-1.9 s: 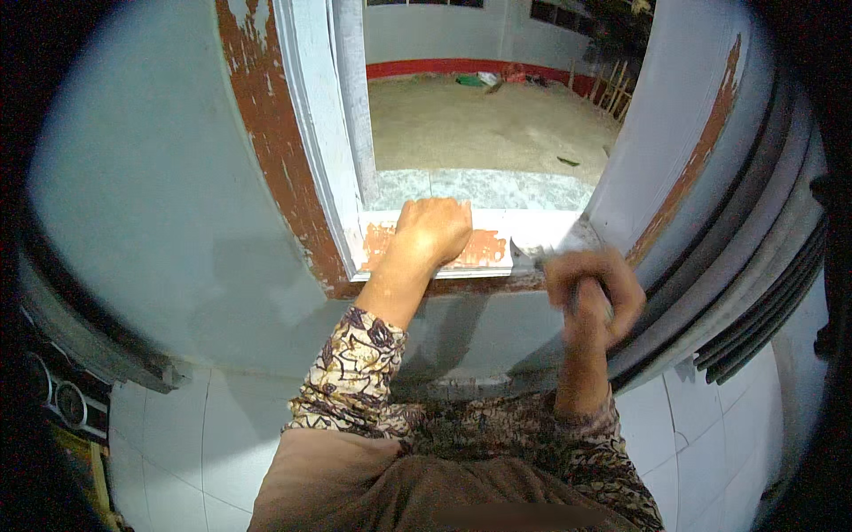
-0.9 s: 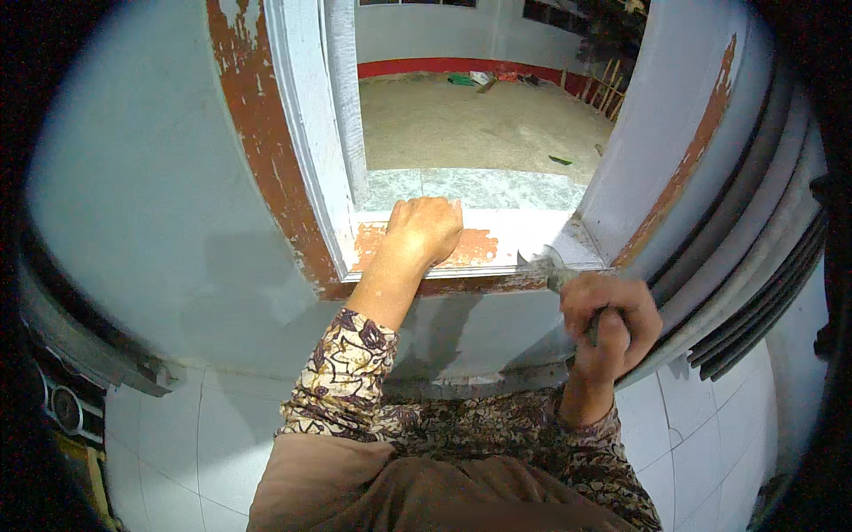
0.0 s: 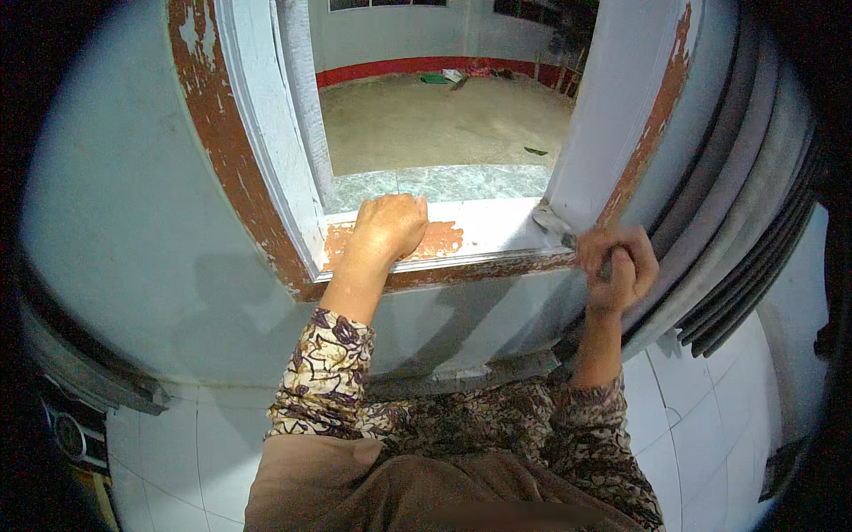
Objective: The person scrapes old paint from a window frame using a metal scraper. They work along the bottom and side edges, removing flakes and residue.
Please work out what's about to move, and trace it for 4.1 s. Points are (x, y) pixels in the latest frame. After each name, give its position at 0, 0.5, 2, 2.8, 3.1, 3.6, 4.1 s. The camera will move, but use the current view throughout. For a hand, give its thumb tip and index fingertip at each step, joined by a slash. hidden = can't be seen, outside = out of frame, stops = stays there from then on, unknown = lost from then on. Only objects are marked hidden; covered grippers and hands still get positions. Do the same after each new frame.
metal paint scraper: (570, 239) (570, 234) (576, 350) (502, 282) (497, 269) (506, 242) (498, 242)
left hand: (421, 201)/(403, 220) (420, 200)/(401, 219) (431, 231)/(421, 204) (483, 261)/(505, 277) (486, 250)/(512, 265) (473, 245)/(500, 266) (396, 213)/(386, 217)
right hand: (625, 248)/(603, 246) (610, 233)/(592, 229) (614, 396)/(600, 380) (544, 324)/(556, 292) (548, 333)/(559, 291) (539, 262)/(523, 229) (532, 260)/(511, 232)

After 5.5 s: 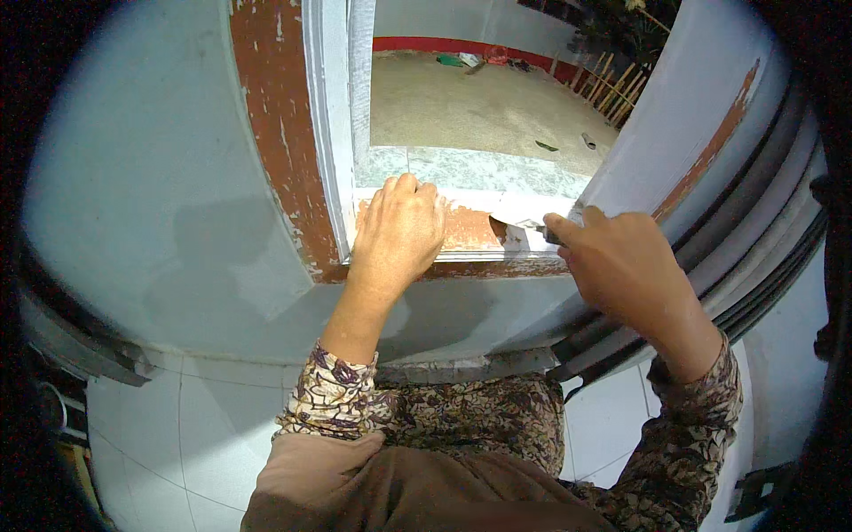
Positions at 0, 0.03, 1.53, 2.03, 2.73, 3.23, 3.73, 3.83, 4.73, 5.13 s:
metal paint scraper: (543, 230) (543, 227) (537, 221) (533, 226) (512, 218) (500, 217) (501, 227) (496, 216) (515, 222) (511, 211)
right hand: (580, 257)/(569, 230) (577, 256)/(565, 228) (573, 246)/(560, 221) (570, 242)/(552, 220) (548, 240)/(554, 234) (535, 233)/(546, 236) (539, 236)/(547, 240) (532, 232)/(539, 235) (551, 234)/(554, 233) (547, 229)/(545, 221)

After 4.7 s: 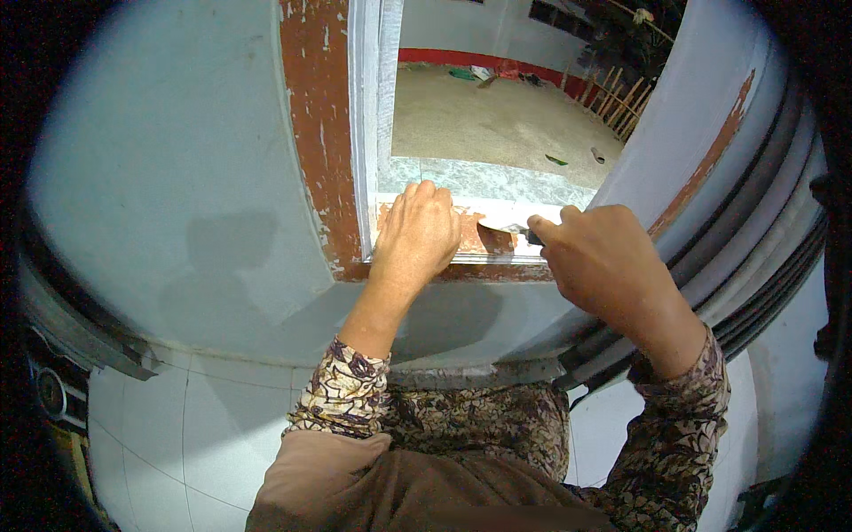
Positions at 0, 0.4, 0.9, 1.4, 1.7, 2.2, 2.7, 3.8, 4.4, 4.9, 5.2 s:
metal paint scraper: (526, 231) (522, 221) (537, 242) (561, 255) (562, 257) (539, 226) (590, 267) (573, 267) (584, 295) (586, 346) (591, 341)
left hand: (445, 212)/(439, 208) (445, 210)/(440, 207) (447, 210)/(437, 210) (445, 210)/(435, 207) (447, 209)/(435, 207) (442, 209)/(435, 206) (440, 208)/(434, 204) (437, 209)/(432, 205) (435, 207)/(432, 205) (526, 267)/(533, 230) (452, 185)/(446, 146)
right hand: (559, 243)/(562, 243) (555, 239)/(554, 231) (579, 262)/(570, 250) (587, 267)/(585, 252) (593, 266)/(588, 257) (562, 246)/(555, 228) (616, 300)/(607, 265) (610, 290)/(595, 265) (604, 327)/(601, 297) (593, 370)/(595, 346) (591, 377)/(603, 343)

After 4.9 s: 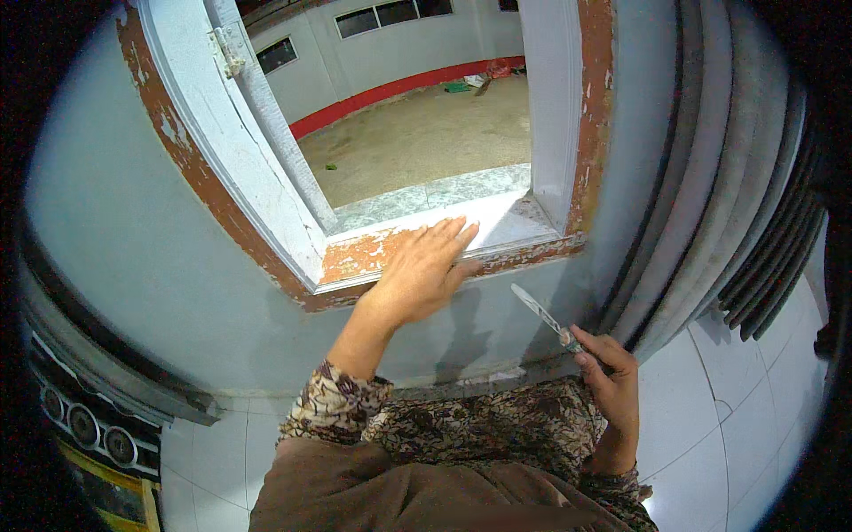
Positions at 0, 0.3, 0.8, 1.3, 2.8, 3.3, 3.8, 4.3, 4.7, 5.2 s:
metal paint scraper: (563, 334) (569, 327) (533, 320) (469, 276) (465, 246) (471, 245) (445, 231) (432, 274) (509, 350) (550, 371)
left hand: (471, 266)/(473, 227) (390, 210)/(377, 177) (533, 324)/(557, 283) (518, 280)/(505, 276) (514, 244)/(492, 243) (508, 230)/(493, 236) (498, 222)/(484, 228) (484, 280)/(469, 278) (462, 299)/(477, 254) (411, 220)/(398, 189)
right hand: (577, 360)/(575, 332) (579, 368)/(583, 327) (554, 354)/(546, 317) (546, 403)/(490, 348) (521, 248)/(497, 256) (554, 237)/(530, 253) (497, 183)/(474, 240) (438, 326)/(437, 328) (545, 427)/(523, 416) (567, 429)/(552, 427)

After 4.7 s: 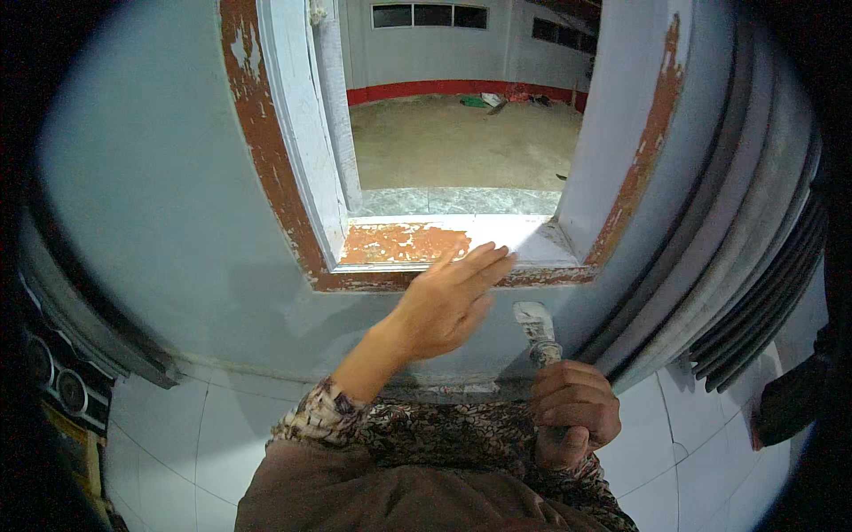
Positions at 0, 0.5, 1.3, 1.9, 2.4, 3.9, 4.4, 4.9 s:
metal paint scraper: (545, 352) (575, 375) (516, 295) (444, 289) (448, 279) (485, 258) (482, 249) (468, 247)
left hand: (487, 302)/(508, 263) (437, 218)/(428, 186) (464, 257)/(461, 229) (421, 284)/(454, 295) (437, 286)/(461, 285) (398, 224)/(392, 218) (399, 224)/(392, 221) (401, 231)/(392, 221)
right hand: (571, 423)/(549, 413) (583, 429)/(569, 427) (526, 340)/(512, 336) (438, 352)/(425, 341) (440, 323)/(465, 284) (499, 266)/(497, 253) (499, 258)/(498, 245) (483, 255)/(480, 236)

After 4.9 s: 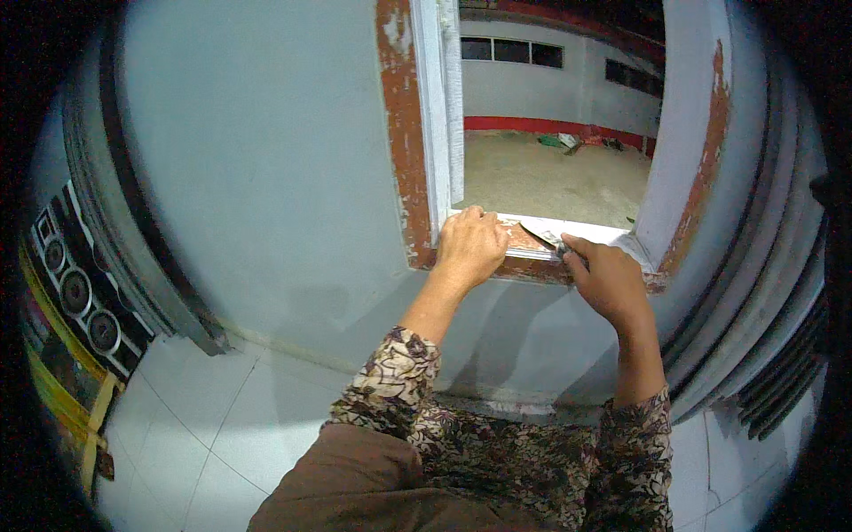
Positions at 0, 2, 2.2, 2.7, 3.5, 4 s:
metal paint scraper: (559, 247) (595, 205) (596, 205) (602, 201) (511, 202) (507, 184)
left hand: (498, 228)/(489, 220) (519, 269)/(501, 226) (455, 232)/(460, 185) (450, 170)/(429, 116) (345, 403)/(327, 379) (310, 492)/(289, 486)
right hand: (573, 256)/(570, 240) (597, 216)/(599, 198) (599, 215)/(602, 197) (605, 212)/(609, 192) (512, 223)/(523, 196) (502, 198)/(514, 178)

